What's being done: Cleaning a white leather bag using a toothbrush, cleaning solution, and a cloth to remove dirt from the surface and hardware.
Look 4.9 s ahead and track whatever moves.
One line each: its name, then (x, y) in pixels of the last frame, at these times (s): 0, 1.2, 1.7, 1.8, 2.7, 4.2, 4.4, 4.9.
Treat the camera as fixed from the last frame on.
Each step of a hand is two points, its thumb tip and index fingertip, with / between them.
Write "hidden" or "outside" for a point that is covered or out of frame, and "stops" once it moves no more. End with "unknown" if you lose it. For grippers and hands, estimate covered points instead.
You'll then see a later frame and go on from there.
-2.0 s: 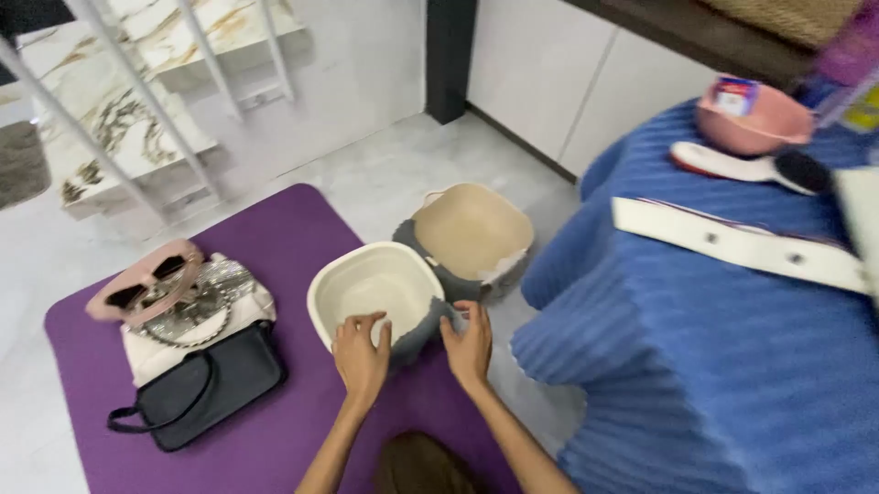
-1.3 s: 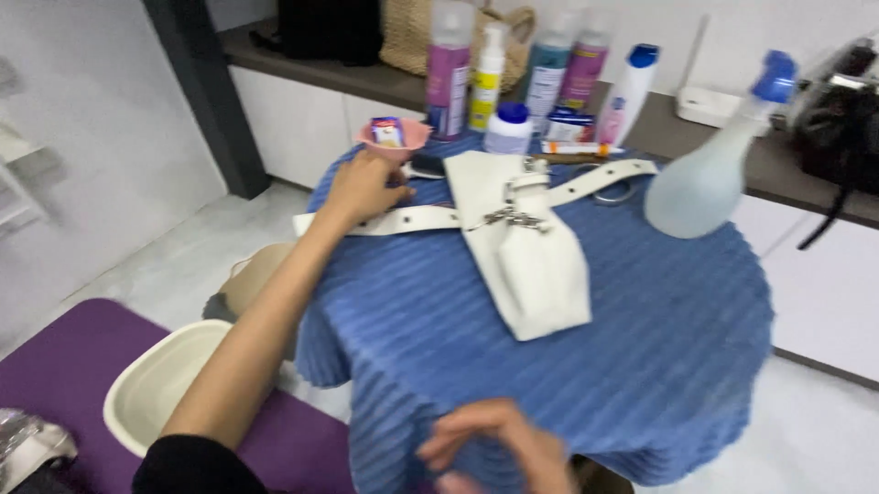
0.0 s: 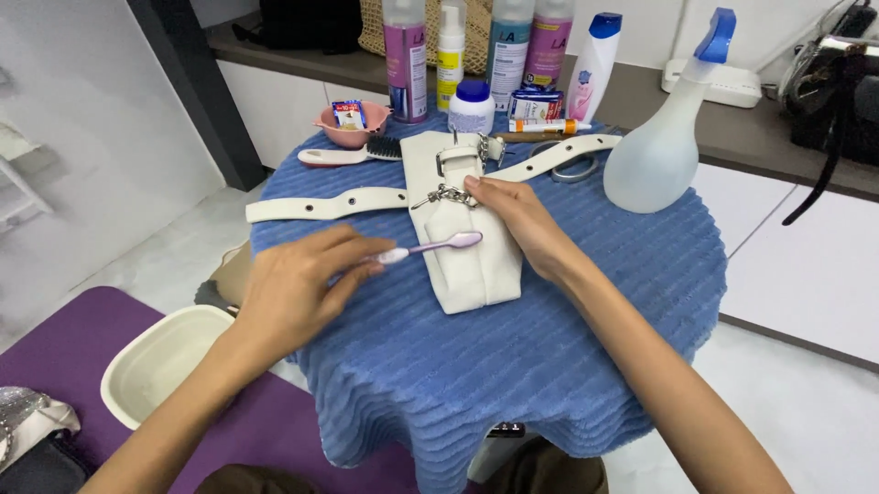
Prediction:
purple and white toothbrush: (409, 251) (416, 246) (417, 260) (397, 240) (410, 269) (397, 310) (383, 305) (400, 295)
left hand: (379, 268)/(390, 254) (381, 268)/(394, 253) (385, 279)/(398, 266) (369, 263)/(382, 247) (383, 280)/(395, 271) (366, 319)/(376, 310) (352, 310)/(363, 303) (375, 302)/(387, 293)
right hand: (466, 179)/(451, 191) (468, 172)/(469, 204) (474, 171)/(471, 193) (479, 168)/(475, 189) (493, 172)/(481, 185) (464, 175)/(447, 191) (463, 176)/(448, 194) (501, 163)/(486, 179)

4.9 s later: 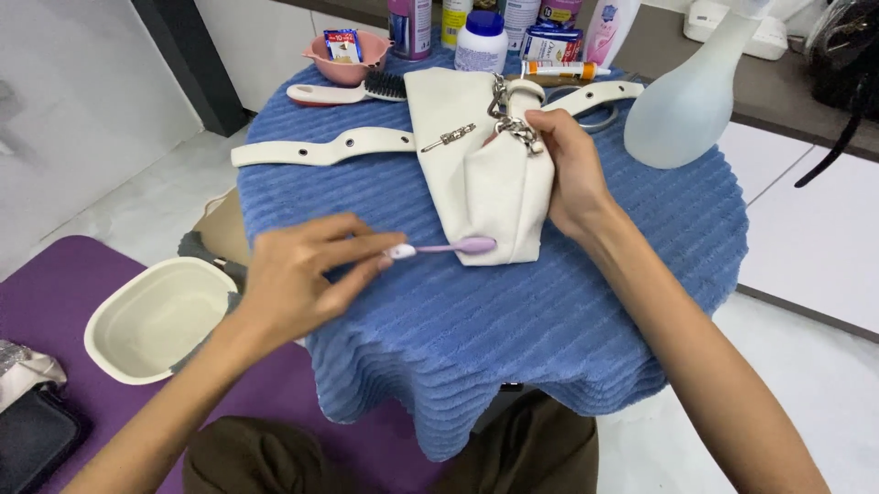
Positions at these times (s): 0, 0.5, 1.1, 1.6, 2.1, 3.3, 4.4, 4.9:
white leather bag with chain and buckle: (483, 165) (479, 168) (482, 167) (474, 166) (472, 165) (469, 168) (399, 148) (382, 173)
purple and white toothbrush: (416, 250) (412, 234) (427, 270) (414, 264) (421, 229) (443, 224) (339, 171) (315, 208)
left hand: (389, 258)/(402, 248) (387, 243)/(397, 234) (400, 273)/(411, 267) (382, 263)/(400, 251) (384, 240)/(407, 220) (417, 232)/(428, 222) (307, 178)/(318, 164) (286, 226)/(288, 208)
right hand: (529, 104)/(509, 123) (533, 109)/(513, 124) (528, 114)/(511, 127) (483, 120)/(484, 140) (474, 125)/(473, 149) (476, 121)/(462, 142) (410, 46)/(416, 94) (323, 108)/(359, 150)

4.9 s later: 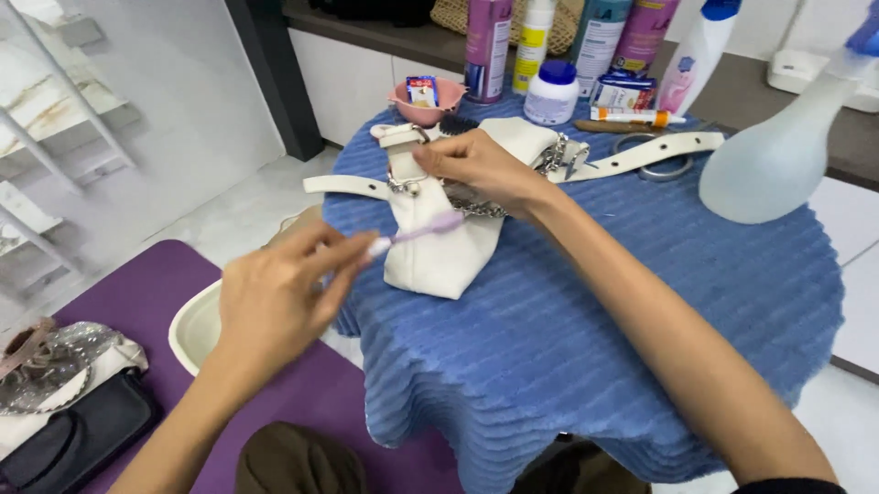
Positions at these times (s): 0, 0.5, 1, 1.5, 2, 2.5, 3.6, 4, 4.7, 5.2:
purple and white toothbrush: (393, 240) (406, 242) (380, 237) (381, 244) (416, 280) (428, 289) (425, 307) (361, 305) (354, 292) (347, 288)
left hand: (366, 255)/(369, 239) (377, 256)/(386, 235) (363, 260)/(368, 243) (350, 263)/(361, 248) (376, 302)/(399, 285) (407, 304)/(409, 293) (395, 318)/(402, 303) (337, 308)/(348, 291) (330, 292)/(337, 284) (322, 287)/(330, 277)
right hand: (410, 153)/(436, 190) (425, 153)/(402, 171) (434, 139)/(413, 168) (436, 139)/(414, 166) (433, 140)/(411, 165) (433, 143)/(420, 174) (429, 143)/(420, 175) (429, 144)/(416, 174) (431, 135)/(413, 171) (447, 138)/(432, 171)

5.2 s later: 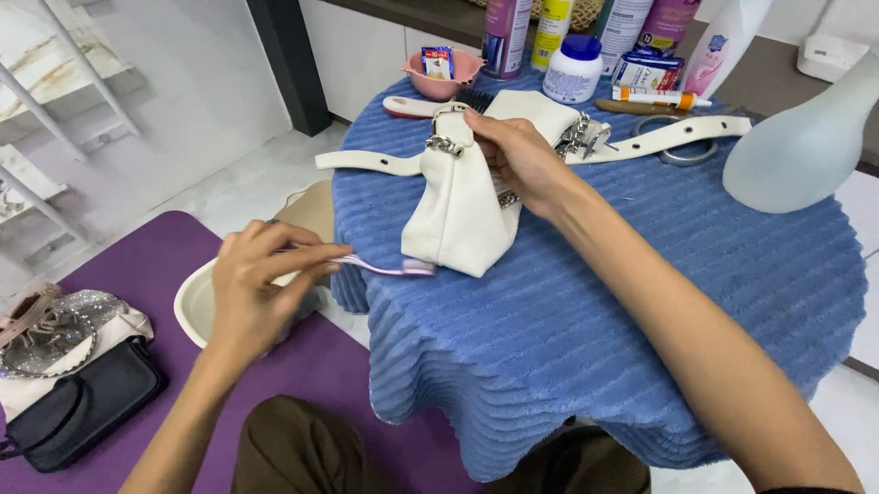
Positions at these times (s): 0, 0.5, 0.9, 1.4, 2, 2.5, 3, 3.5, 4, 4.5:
white leather bag with chain and buckle: (472, 188) (470, 190) (469, 188) (469, 190) (463, 213) stops
purple and white toothbrush: (361, 263) (380, 251) (387, 193) (402, 182) (391, 191) (378, 172) (364, 178) (384, 158) (391, 163) (376, 165)
left hand: (336, 261)/(345, 251) (345, 255)/(361, 246) (357, 205)/(362, 190) (379, 203)/(383, 187) (350, 203)/(378, 181) (345, 183)/(364, 161) (335, 183)/(356, 162) (350, 173)/(365, 151) (357, 170)/(370, 155) (344, 177)/(357, 153)
right hand: (469, 112)/(451, 147) (466, 108)/(445, 145) (469, 98)/(450, 140) (467, 89)/(453, 125) (443, 133)/(461, 156) (444, 113)/(448, 159) (449, 104)/(439, 148) (452, 105)/(453, 151) (451, 107)/(451, 147) (452, 95)/(414, 132)

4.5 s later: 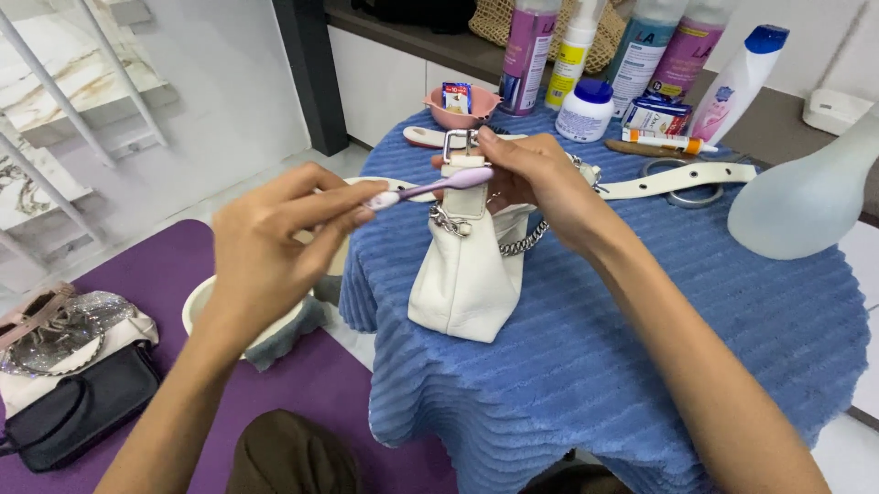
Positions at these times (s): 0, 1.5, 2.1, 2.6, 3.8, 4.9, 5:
white leather bag with chain and buckle: (474, 247) (476, 245) (470, 250) (470, 251) (472, 248) (487, 235) (492, 235)
purple and white toothbrush: (401, 195) (381, 190) (422, 206) (418, 193) (385, 203) (394, 250) (404, 279)
left hand: (371, 205)/(384, 184) (363, 202)/(372, 183) (380, 204)/(391, 193) (374, 190)/(395, 181) (348, 203)/(359, 185) (356, 261)/(382, 234) (368, 275)/(392, 258)
right hand: (476, 135)/(437, 166) (485, 120)/(435, 147) (477, 136)/(448, 189) (477, 151)/(450, 186) (483, 149)/(513, 191) (530, 287)/(506, 298) (521, 300)/(508, 310)

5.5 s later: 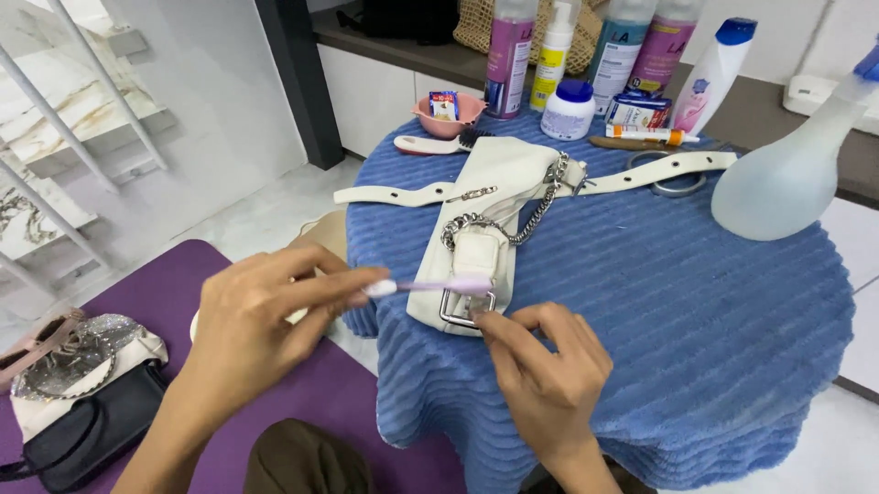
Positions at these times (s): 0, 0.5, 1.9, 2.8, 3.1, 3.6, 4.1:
white leather bag with chain and buckle: (478, 231) (481, 231) (480, 236) (475, 238) (461, 238) stops
purple and white toothbrush: (401, 287) (435, 272) (512, 360) (549, 317) (534, 317) (530, 311) (550, 300)
left hand: (360, 287)/(389, 273) (400, 277)/(415, 259) (465, 383)/(457, 369) (465, 321)/(460, 308) (467, 319)/(435, 304) (457, 317)/(425, 318) (450, 313)/(442, 320)
right hand: (490, 310)/(480, 317) (490, 314)/(480, 321) (490, 418)/(473, 349) (559, 320)/(557, 295) (542, 320)/(535, 298) (540, 311)/(531, 288) (555, 316)/(549, 288)

